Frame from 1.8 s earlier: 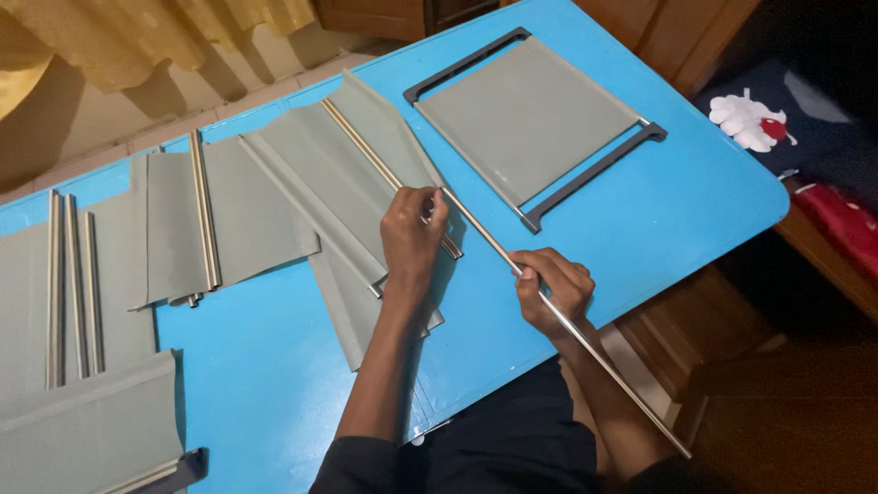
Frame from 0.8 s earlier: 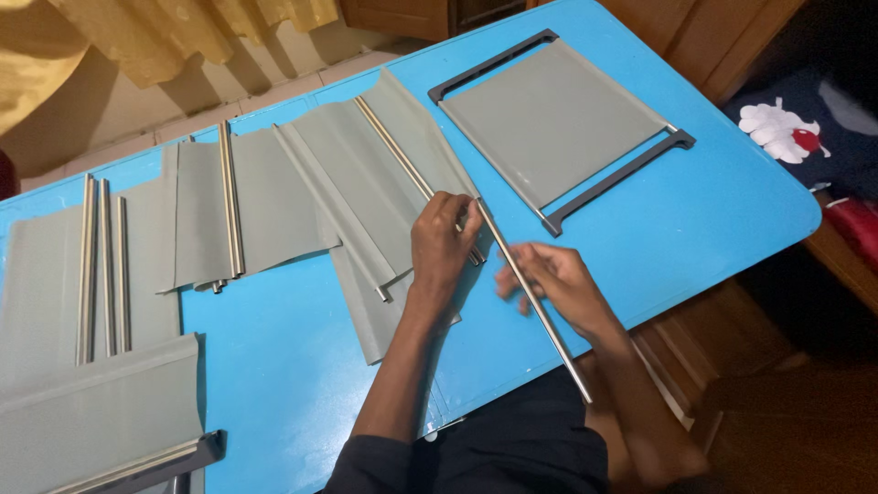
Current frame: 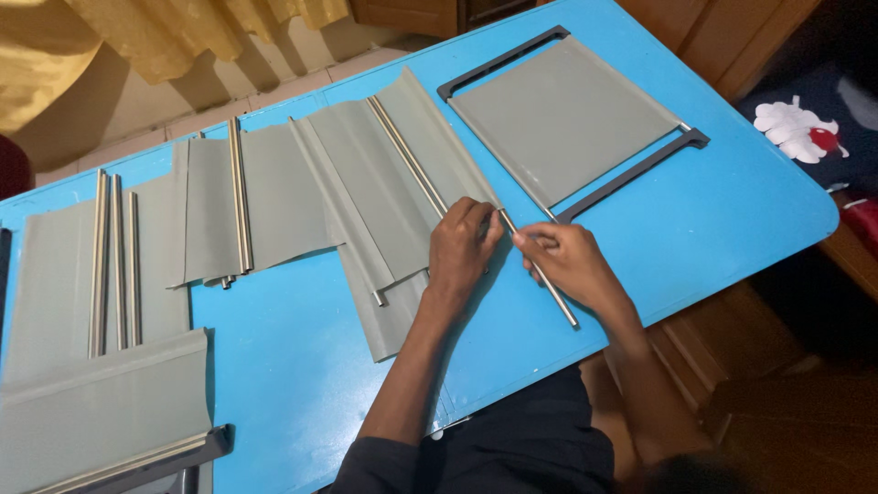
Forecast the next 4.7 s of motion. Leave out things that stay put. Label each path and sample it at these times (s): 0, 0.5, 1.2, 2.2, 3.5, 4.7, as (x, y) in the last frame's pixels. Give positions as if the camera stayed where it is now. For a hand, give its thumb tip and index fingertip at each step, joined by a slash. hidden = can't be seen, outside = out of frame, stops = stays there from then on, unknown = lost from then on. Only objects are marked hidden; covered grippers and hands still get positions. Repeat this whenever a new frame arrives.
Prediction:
single metal rod: (499, 210) (499, 204) (486, 181) (477, 159) (478, 173) hidden
grey fabric panel with rod sleeves: (391, 185) (395, 186) (397, 191) (410, 194) (412, 207) (416, 234)
left hand: (498, 215)/(493, 209) (502, 216)/(497, 214) (508, 224)/(504, 219) (524, 246)/(516, 242) (522, 266)/(510, 242) (355, 293)/(334, 282)
right hand: (514, 240)/(514, 239) (535, 283)/(551, 308) (535, 245)/(525, 231) (529, 242)/(532, 229) (528, 254)/(523, 232) (518, 279)/(536, 271)

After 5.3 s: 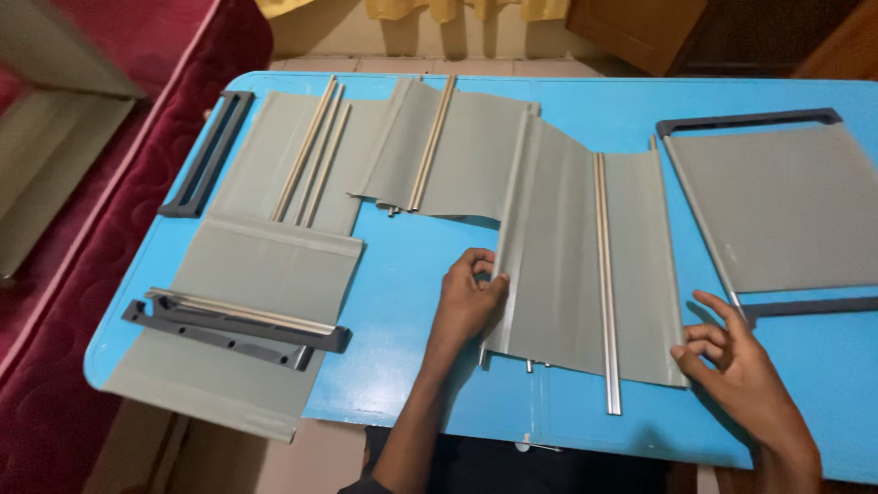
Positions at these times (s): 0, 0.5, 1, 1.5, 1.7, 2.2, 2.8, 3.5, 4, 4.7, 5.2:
grey fabric panel with rod sleeves: (587, 258) (584, 254) (579, 253) (586, 257) (585, 255) (567, 268) (462, 286) (468, 304) (479, 313) (437, 306) (388, 305)
pair of metal rods: (606, 277) (606, 277) (606, 277) (620, 277) (624, 275) (703, 269) (686, 274) (677, 262) stops
left hand: (503, 275)/(495, 260) (505, 287)/(489, 262) (508, 291)/(492, 262) (514, 290)/(499, 260) (515, 289)/(501, 259) (483, 290)/(476, 267) (380, 314)/(366, 297) (384, 332)/(388, 307) (404, 333)/(410, 308) (366, 316)/(360, 313) (315, 317)/(305, 317)
right hand: (670, 350)/(698, 299) (667, 330)/(678, 316) (589, 276)/(614, 253) (606, 271)/(626, 273) (616, 270)/(623, 269) (695, 257)/(707, 265) (661, 266)/(693, 260) (551, 221)/(577, 183) (557, 226)/(566, 182) (568, 219)/(573, 199) (582, 228)/(573, 206)

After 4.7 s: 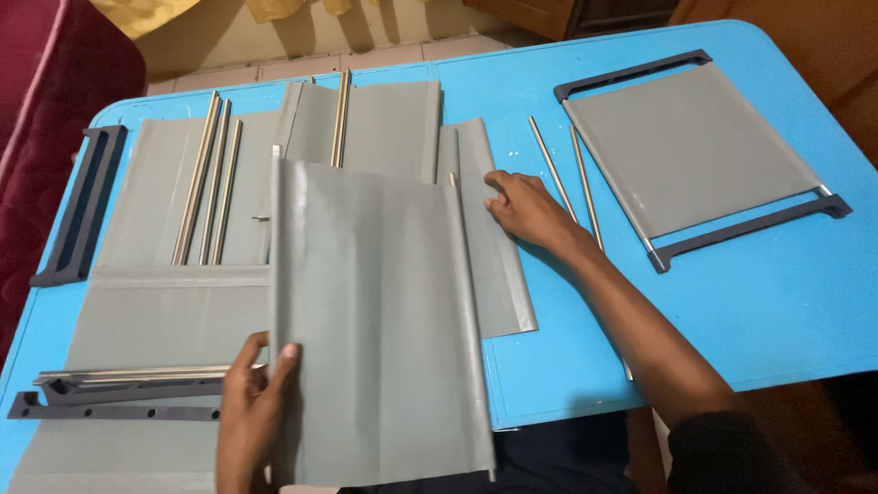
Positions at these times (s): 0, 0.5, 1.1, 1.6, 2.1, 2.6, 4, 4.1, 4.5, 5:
grey fabric panel with rod sleeves: (373, 318) (323, 328) (345, 327) (372, 324) (396, 286) (552, 268) (603, 286) (606, 287) (605, 292) (606, 284)
left hand: (297, 346)/(293, 343) (241, 361)/(233, 361) (271, 360)/(269, 351) (309, 351)/(308, 340) (308, 343)/(310, 335) (487, 310)/(477, 301) (556, 334)/(522, 287) (564, 342)/(525, 284) (571, 347)/(546, 282) (573, 330)/(540, 276)
right hand: (488, 203)/(490, 182) (502, 210)/(491, 189) (412, 300)/(447, 305) (417, 300)/(445, 309) (489, 252)/(515, 255) (625, 224)/(632, 178) (630, 244)/(642, 215) (628, 245)/(638, 218) (621, 250)/(636, 224) (636, 245)/(650, 223)

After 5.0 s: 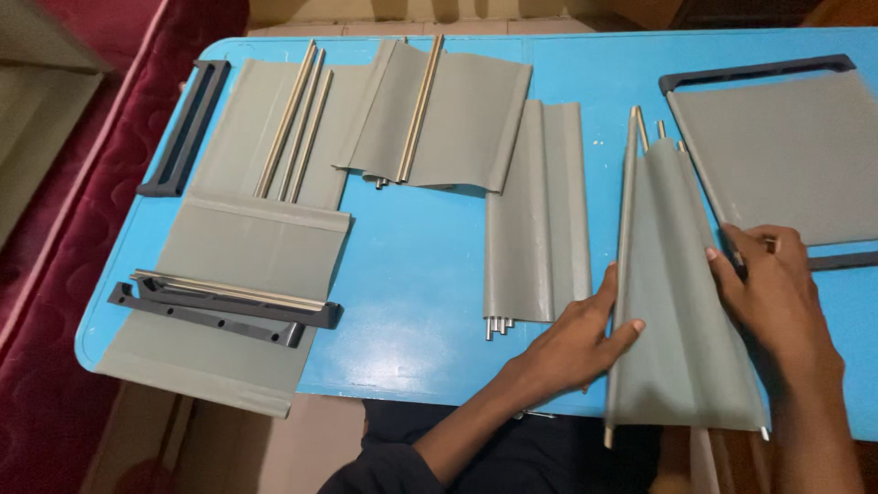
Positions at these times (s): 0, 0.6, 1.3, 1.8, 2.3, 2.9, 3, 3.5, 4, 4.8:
grey fabric panel with rod sleeves: (675, 288) (669, 287) (676, 297) (670, 287) (671, 269) (672, 265) (672, 266) (671, 268) (661, 293) (651, 286)
left hand: (636, 326)/(606, 266) (631, 319)/(599, 257) (641, 345)/(627, 290) (612, 323)/(598, 281) (591, 305)/(577, 272) (582, 294)/(568, 265) (582, 295)/(569, 264) (584, 297)/(571, 268) (589, 307)/(561, 274) (585, 309)/(559, 263)
right hand: (715, 254)/(735, 234) (713, 254)/(719, 244) (685, 254)/(710, 243) (711, 245)/(736, 231) (740, 233)/(762, 228) (773, 229)/(765, 241) (770, 230)/(762, 249) (759, 233)/(759, 256) (731, 254)/(743, 258) (714, 244)/(742, 224)

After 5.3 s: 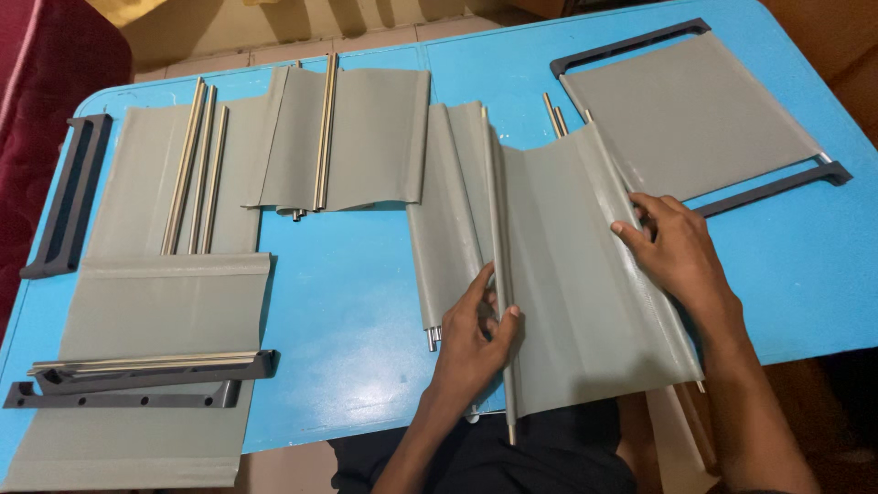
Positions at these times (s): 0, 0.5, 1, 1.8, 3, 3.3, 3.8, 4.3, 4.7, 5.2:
grey fabric shelf with black end brackets: (690, 114) (690, 114) (690, 114) (690, 114) (695, 120) (698, 118) (707, 56) (779, 29) (671, 64) (582, 130)
left hand: (514, 311)/(491, 264) (514, 309)/(486, 268) (507, 309)/(477, 267) (506, 323)/(496, 285) (504, 328)/(495, 283) (503, 325)/(496, 285) (502, 328)/(494, 283) (503, 324)/(490, 280) (497, 280)/(474, 245) (488, 272)/(500, 282)
right hand: (614, 229)/(634, 200) (622, 227)/(639, 190) (619, 239)/(627, 208) (629, 229)/(624, 210) (659, 228)/(663, 221) (665, 206)/(695, 209) (740, 170)/(755, 178) outside/(863, 156) (812, 173)/(775, 176) (720, 218)/(693, 216)

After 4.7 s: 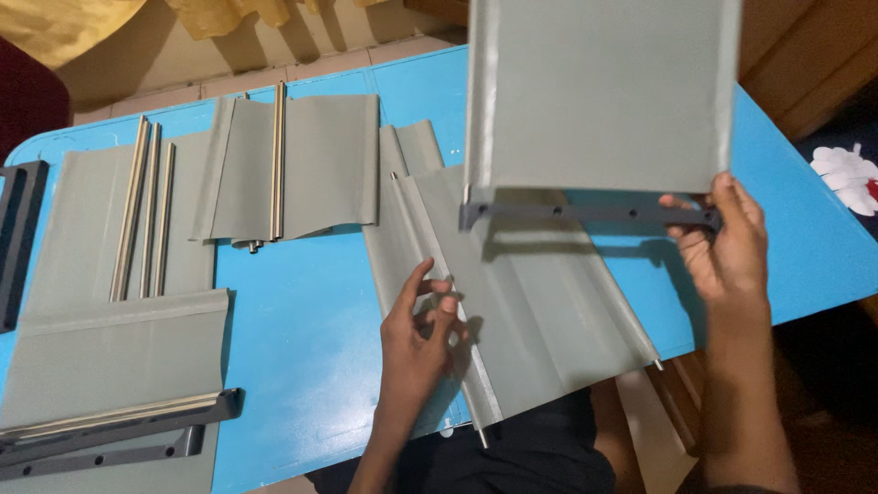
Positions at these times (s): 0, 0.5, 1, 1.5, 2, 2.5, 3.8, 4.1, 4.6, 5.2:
grey fabric shelf with black end brackets: (604, 82) (526, 147) (625, 110) (669, 119) (656, 124) (657, 106) stops
left hand: (456, 297)/(433, 264) (447, 290)/(460, 299) (453, 296)/(441, 264) (467, 310)/(465, 285) (470, 312)/(469, 290) (473, 318)/(476, 301) stops
right hand: (731, 175)/(702, 180) (657, 222)/(634, 222) (716, 194)/(704, 206) (730, 192)/(708, 197) (697, 192)/(682, 193) (654, 168)/(675, 181) (605, 200)/(621, 183) (590, 212)/(597, 194) (571, 226)/(587, 221) (582, 227)/(592, 226)

